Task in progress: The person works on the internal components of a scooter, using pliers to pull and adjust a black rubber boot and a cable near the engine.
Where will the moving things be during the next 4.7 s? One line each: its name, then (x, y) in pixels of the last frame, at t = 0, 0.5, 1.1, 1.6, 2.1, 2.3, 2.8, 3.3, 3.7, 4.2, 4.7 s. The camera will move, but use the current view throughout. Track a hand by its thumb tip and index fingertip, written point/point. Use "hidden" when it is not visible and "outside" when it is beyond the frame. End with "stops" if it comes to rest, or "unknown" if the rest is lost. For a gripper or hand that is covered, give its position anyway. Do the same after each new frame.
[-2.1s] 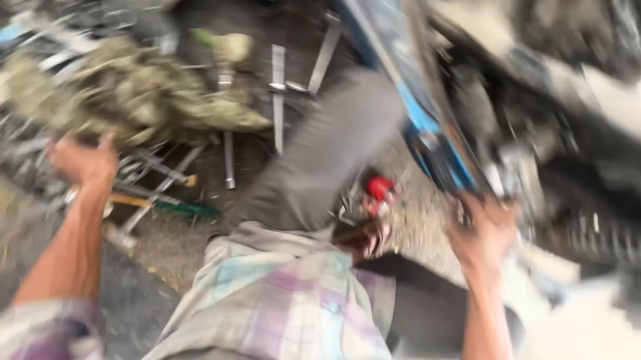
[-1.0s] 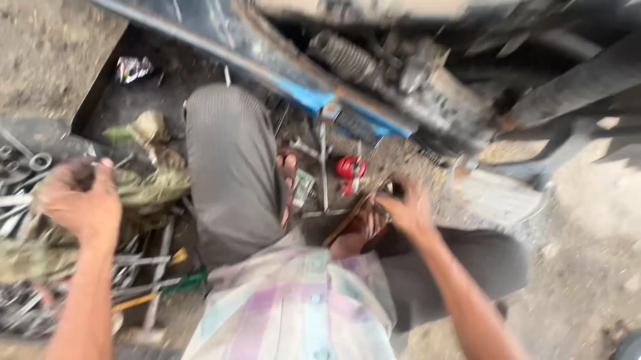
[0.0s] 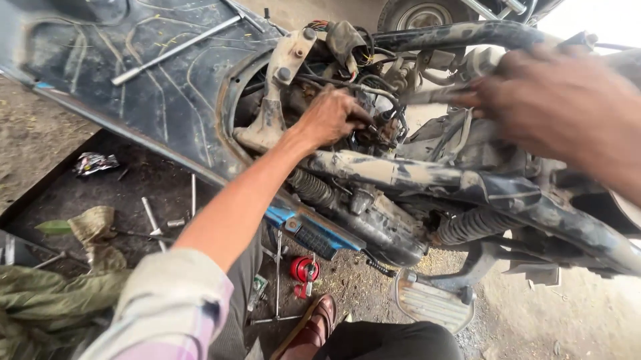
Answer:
red-handled pliers: (456, 96) (409, 130) (404, 125) (400, 130) (403, 132) (401, 132) (512, 114) (326, 255) (327, 235) (324, 233) (324, 226)
small black rubber boot: (361, 120) (362, 126) (362, 126) (362, 125) (366, 126) (365, 126) (345, 103) (289, 184) (282, 175) (278, 179) (276, 181)
left hand: (362, 128)/(371, 118) (356, 127)/(366, 120) (361, 127)/(368, 120) (357, 126)/(366, 122) (364, 128)/(370, 120) (367, 126)/(373, 118) (354, 111)/(356, 104) (305, 192)/(289, 177) (289, 182)/(284, 181) (279, 187)/(269, 176) (277, 188)/(263, 170)
right hand: (495, 125)/(494, 92) (448, 145)/(442, 127) (423, 146)/(443, 126) (409, 138)/(438, 115) (425, 139)/(452, 121) (415, 141)/(442, 115) (513, 172)/(498, 153) (338, 277)/(330, 235) (347, 224)/(329, 211) (344, 220)/(321, 219) (347, 218)/(322, 216)

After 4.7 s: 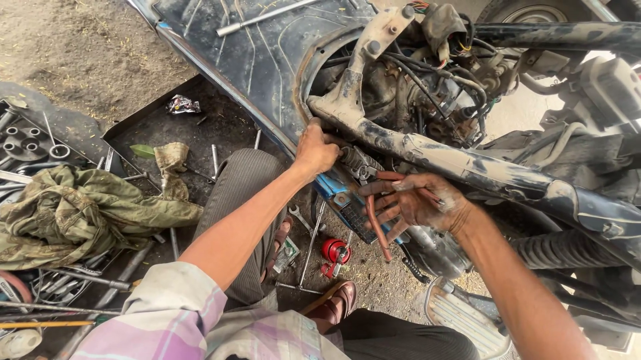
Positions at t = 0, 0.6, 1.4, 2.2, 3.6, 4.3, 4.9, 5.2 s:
red-handled pliers: (375, 187) (371, 198) (369, 205) (374, 191) (379, 188) (356, 201) (342, 201) (342, 203)
left hand: (334, 148)/(325, 129) (347, 146)/(337, 132) (352, 160)/(349, 143) (342, 153)/(337, 148) (341, 155)/(339, 148) (344, 154)/(339, 148) (351, 160)/(343, 148) (351, 158)/(342, 146)
right hand: (401, 182)/(373, 180) (387, 204)/(373, 180) (400, 216)/(357, 209) (418, 192)/(375, 184) (409, 192)/(383, 183) (366, 226)/(360, 190) (348, 221)/(344, 189) (362, 222)/(338, 200)

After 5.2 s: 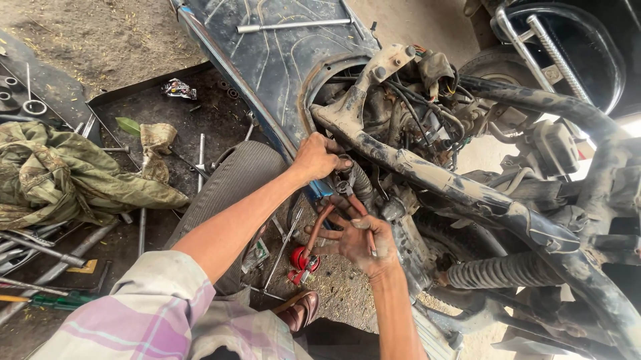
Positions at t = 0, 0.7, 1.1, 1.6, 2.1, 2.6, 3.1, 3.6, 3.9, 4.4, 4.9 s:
red-handled pliers: (340, 203) (329, 207) (329, 207) (333, 205) (330, 197) (337, 185) (349, 190) (349, 184) (344, 181) stops
left hand: (349, 165)/(341, 153) (351, 168)/(339, 152) (352, 169)/(337, 148) (340, 155)/(338, 149) (340, 155)/(334, 157) (345, 151)/(338, 147) (360, 154)/(353, 143) (351, 154)/(336, 154) (357, 156)/(357, 147) (363, 159)/(339, 157) (360, 147)/(356, 133)
right hand: (356, 223)/(335, 200) (323, 230)/(341, 202) (315, 230)/(334, 197) (314, 225)/(318, 208) (313, 203)/(318, 198) (319, 184)/(339, 177) (332, 193)/(339, 189) (331, 186)/(330, 188) (325, 176)/(324, 175) (323, 181)/(320, 178) (322, 198)/(327, 179)

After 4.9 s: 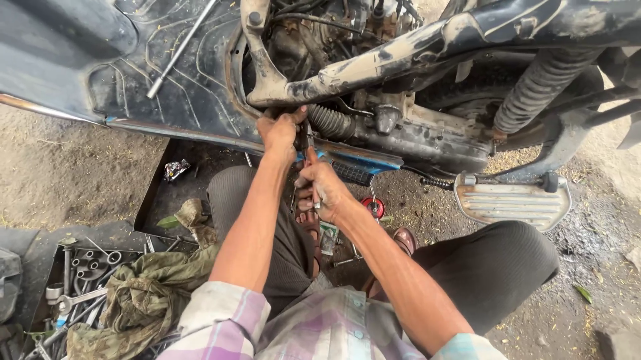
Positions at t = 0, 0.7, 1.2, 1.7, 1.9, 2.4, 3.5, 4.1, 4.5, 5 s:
red-handled pliers: (311, 155) (308, 160) (302, 163) (526, 162) (546, 154) (535, 150) hidden hidden (414, 218) (414, 218)
ribbed black rubber hose: (330, 122) (330, 122) (330, 122) (330, 122) (330, 122) (330, 122) hidden hidden hidden (307, 122)
left hand: (303, 109)/(292, 101) (313, 116)/(306, 126) (303, 116)/(293, 116) (321, 114)/(310, 111) (317, 114)/(306, 107) (320, 116)/(308, 103) (274, 127)/(240, 76) (295, 118)/(248, 76) (294, 125)/(244, 67) (287, 122)/(254, 74)
right hand: (302, 180)/(298, 161) (296, 179)/(299, 178) (298, 176)/(291, 175) (530, 185)/(544, 156) (539, 179)/(560, 153) (539, 167)/(560, 139) (316, 118)/(311, 104) (313, 128)/(307, 106) stops

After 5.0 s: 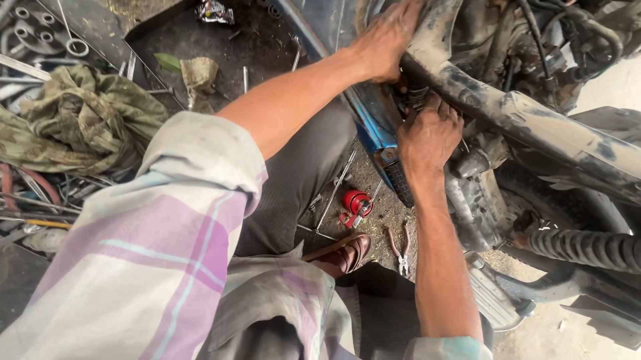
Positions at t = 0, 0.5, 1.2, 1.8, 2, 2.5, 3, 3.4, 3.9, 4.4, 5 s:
ribbed black rubber hose: (417, 97) (409, 93) (416, 102) (417, 100) (419, 99) (415, 99) (417, 93) (414, 95) (413, 93) (411, 103) (461, 121)
right hand: (420, 115)/(434, 91) (409, 110)/(423, 100) (411, 110)/(428, 106) (414, 106)/(426, 97) (416, 107)/(427, 100) (417, 110)/(426, 95) (406, 97)/(427, 103) (404, 107)/(436, 98) (414, 108)/(432, 90) (403, 99)/(429, 93) (348, 244)/(355, 240)

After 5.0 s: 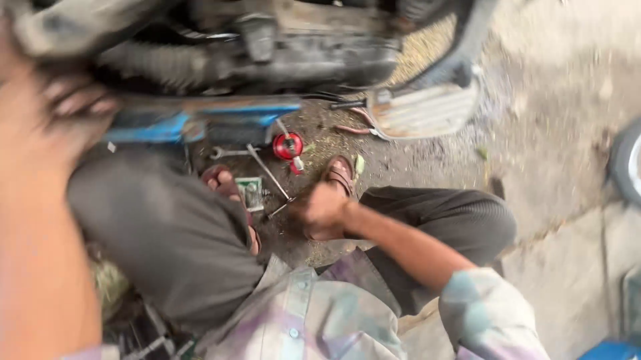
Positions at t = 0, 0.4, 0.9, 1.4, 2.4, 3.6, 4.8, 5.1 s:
red-handled pliers: (361, 125) (346, 117) (337, 118) (309, 193) (147, 150) (154, 152) (161, 160) (153, 152)
left hand: (45, 88)/(83, 109) outside/(38, 122) outside (18, 27)/(61, 79) (36, 23)/(92, 65) (39, 50)/(104, 70) (133, 78)/(125, 80) (132, 84)/(131, 84)
right hand: (294, 210)/(295, 201) (360, 133)/(352, 137) (370, 128)/(362, 130) (322, 191)/(315, 193) (131, 173)/(128, 151) (145, 183)/(135, 181) (159, 198)/(147, 164) (145, 172)/(130, 170)

